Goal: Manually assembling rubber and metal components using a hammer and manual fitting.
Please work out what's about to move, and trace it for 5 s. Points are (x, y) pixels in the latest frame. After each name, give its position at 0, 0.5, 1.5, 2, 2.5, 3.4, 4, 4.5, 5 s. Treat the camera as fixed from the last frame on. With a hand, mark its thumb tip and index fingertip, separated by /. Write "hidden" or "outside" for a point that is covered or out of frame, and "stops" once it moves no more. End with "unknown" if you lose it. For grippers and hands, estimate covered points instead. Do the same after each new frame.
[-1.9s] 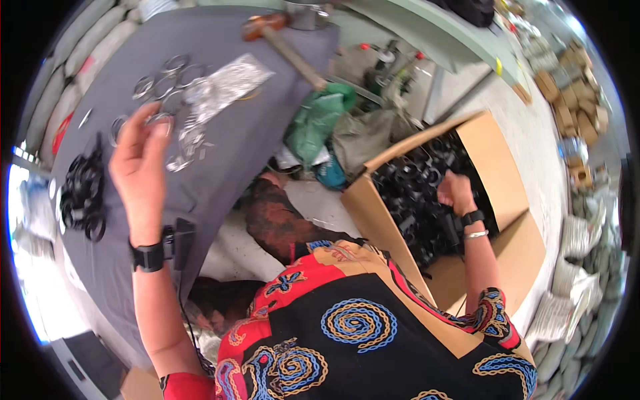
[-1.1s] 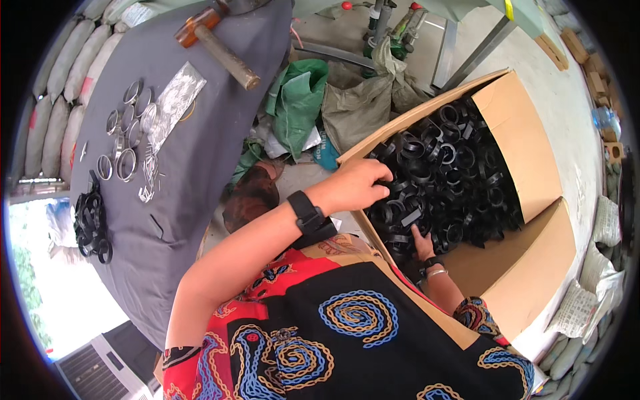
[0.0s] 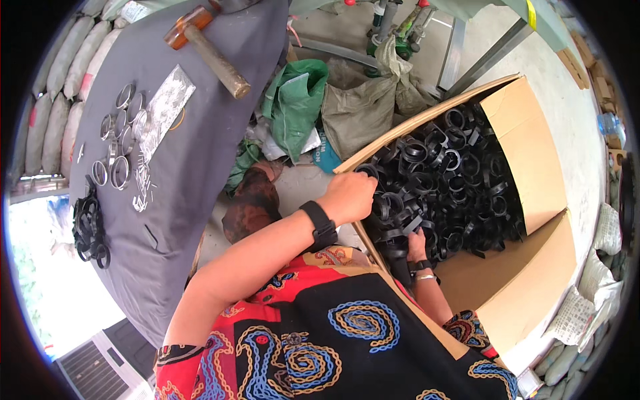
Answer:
bunch of black plastic rings: (402, 226) (399, 221) (421, 210) (446, 199) (439, 100) (61, 330) (64, 338) (66, 313) (66, 282)
left hand: (368, 204)/(367, 193) (386, 219)/(387, 196) (396, 243)/(415, 203) (415, 241)/(434, 186) (384, 224)/(373, 107) (88, 232)/(74, 218) (99, 259)/(83, 258) (88, 229)/(87, 230) (80, 206)/(80, 204)
right hand: (406, 228)/(407, 221) (404, 220)/(400, 215) (414, 221)/(414, 212) (448, 200)/(450, 182) (446, 118)/(438, 109) (79, 193)/(77, 181) (87, 203)/(83, 171) (86, 202)/(78, 182) (85, 161)/(85, 142)

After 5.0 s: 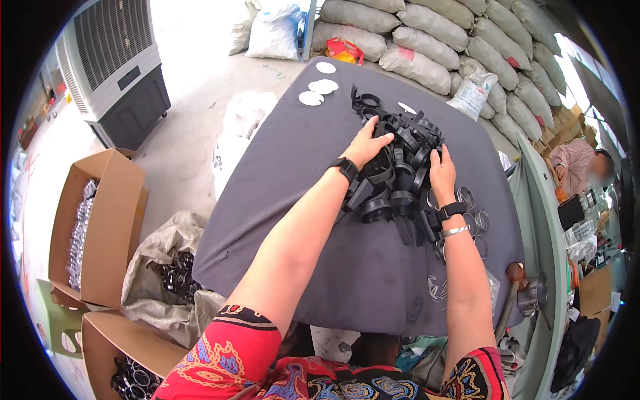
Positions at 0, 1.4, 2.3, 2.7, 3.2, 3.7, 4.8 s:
bunch of black plastic rings: (400, 160) (379, 152) (384, 176) (401, 184) (422, 195) stops
left hand: (393, 135)/(377, 117) (303, 212)/(307, 204) unknown
right hand: (434, 150)/(444, 145) (368, 77)/(367, 75) (390, 169)/(399, 162) (310, 166)/(310, 158) (322, 183)/(325, 167) (434, 308)/(446, 295) (448, 293)/(469, 276)

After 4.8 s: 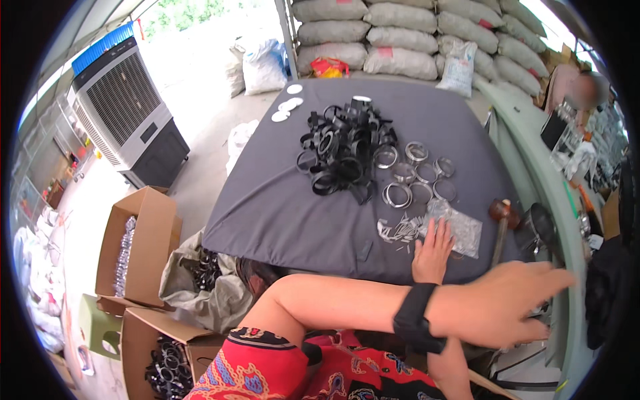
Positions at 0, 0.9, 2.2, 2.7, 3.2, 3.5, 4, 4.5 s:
black plastic ring with handle: hidden (348, 173) (279, 209) (281, 208) (294, 212) (306, 219) (304, 219) (284, 243)
shiny metal ring: hidden hidden (331, 236) (327, 232) (303, 242) (313, 245) (335, 242) (323, 233)
left hand: (530, 328)/(561, 278) (359, 199)/(356, 196) (284, 243)/(286, 241) (293, 223)/(281, 232) (293, 229)/(284, 240) (303, 237)/(291, 241) (303, 236)/(292, 241) (289, 262)/(285, 272)
right hand: (419, 243)/(435, 220) (419, 241)/(430, 227) (356, 255)/(359, 249) (339, 247)/(344, 208) (335, 265)/(360, 204) (331, 267)/(359, 209) (347, 252)/(362, 218) (337, 252)/(347, 221)

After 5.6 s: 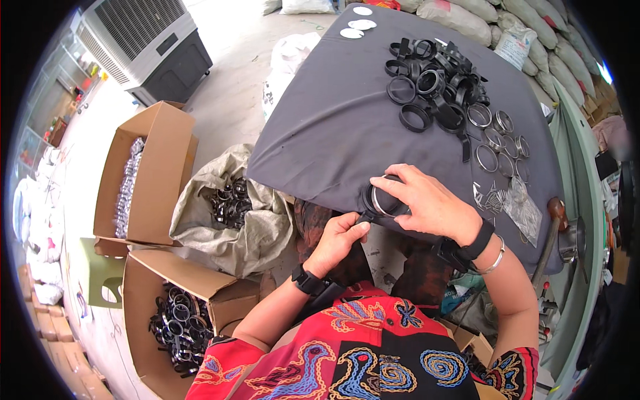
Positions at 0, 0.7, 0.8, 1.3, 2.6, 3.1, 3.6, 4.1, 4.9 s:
black plastic ring with handle: (380, 201) (378, 201) (375, 203) (367, 213) (351, 84) stops
shiny metal ring: (389, 197) (380, 195) (378, 197) hidden (352, 80) stops
black plastic ring with handle: (415, 118) (415, 118) (415, 118) (415, 118) (408, 188) (388, 204) stops
left hand: (367, 224)/(365, 234) (368, 229)/(367, 236) (368, 230)/(367, 236) (365, 228)/(366, 236) (391, 210)/(388, 228) (372, 224)/(372, 242) stops
right hand: (403, 217)/(379, 181) (390, 218)/(369, 184) (373, 210)/(363, 173) (347, 193)/(348, 169) (445, 181)/(440, 179) (474, 158)/(492, 149) (478, 165)/(490, 161) (477, 171)/(491, 162) (480, 169)/(497, 164)

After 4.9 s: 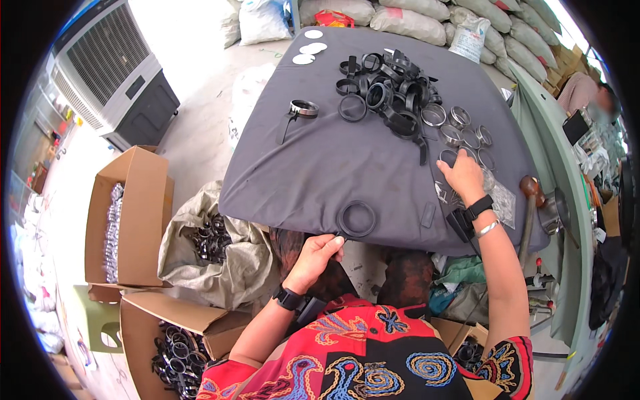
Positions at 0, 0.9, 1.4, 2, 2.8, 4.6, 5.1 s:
black plastic ring with handle: (357, 218) (359, 219) (358, 219) (360, 222) (354, 223) (302, 98) (303, 95)
shiny metal ring: (449, 159) (362, 214) (355, 214) (358, 217) (355, 218) (303, 95) (304, 94)
left hand: (341, 238)/(343, 254) (345, 238)/(344, 254) (346, 239)/(346, 254) (344, 239)/(345, 255) (343, 240)/(344, 257) (297, 99)/(286, 102) (344, 110)/(337, 108)
right hand: (442, 167)/(459, 159) (375, 230)/(359, 200) (359, 234)/(351, 184) (366, 234)/(348, 195) (360, 241)/(348, 207) (372, 214)/(379, 196) (368, 214)/(377, 197)

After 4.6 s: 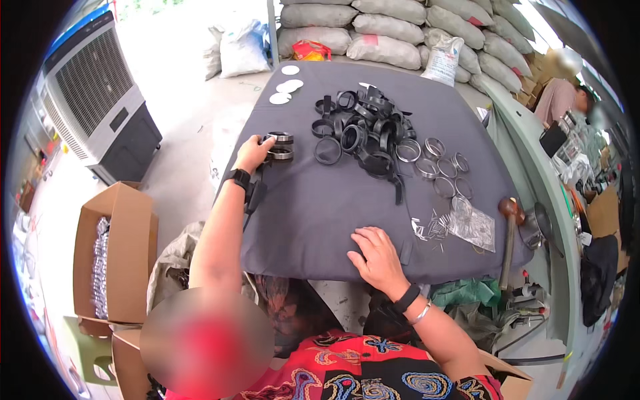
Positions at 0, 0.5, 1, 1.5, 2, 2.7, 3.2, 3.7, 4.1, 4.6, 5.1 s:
black plastic ring with handle: (328, 151) (326, 151) (354, 210) (372, 254) (340, 211) (339, 212) (333, 210) (312, 238) (307, 251) (306, 258) (316, 260)
shiny metal ring: (461, 207) (461, 207) (461, 207) (461, 207) (461, 207) (458, 207) (453, 205) (381, 240) (375, 234) (373, 240) (363, 254)
left hand: (275, 142)/(264, 144) (321, 151)/(313, 149) (344, 217)/(340, 217) (346, 249)/(332, 248) (331, 235)/(318, 248) (332, 234)/(314, 247) (328, 229)/(324, 237) (308, 254)/(308, 268) (302, 270)/(301, 286) (299, 282)/(302, 294) (305, 284)/(306, 296)
right hand: (351, 255)/(357, 237) (347, 255)/(355, 238) (371, 222)/(369, 212) (381, 243)/(373, 237) (405, 238)/(409, 211) (452, 213)/(458, 209) (461, 202)/(458, 200) (393, 219)/(386, 222) (387, 226)/(388, 212) (382, 255)/(382, 205) (380, 262)/(366, 233)

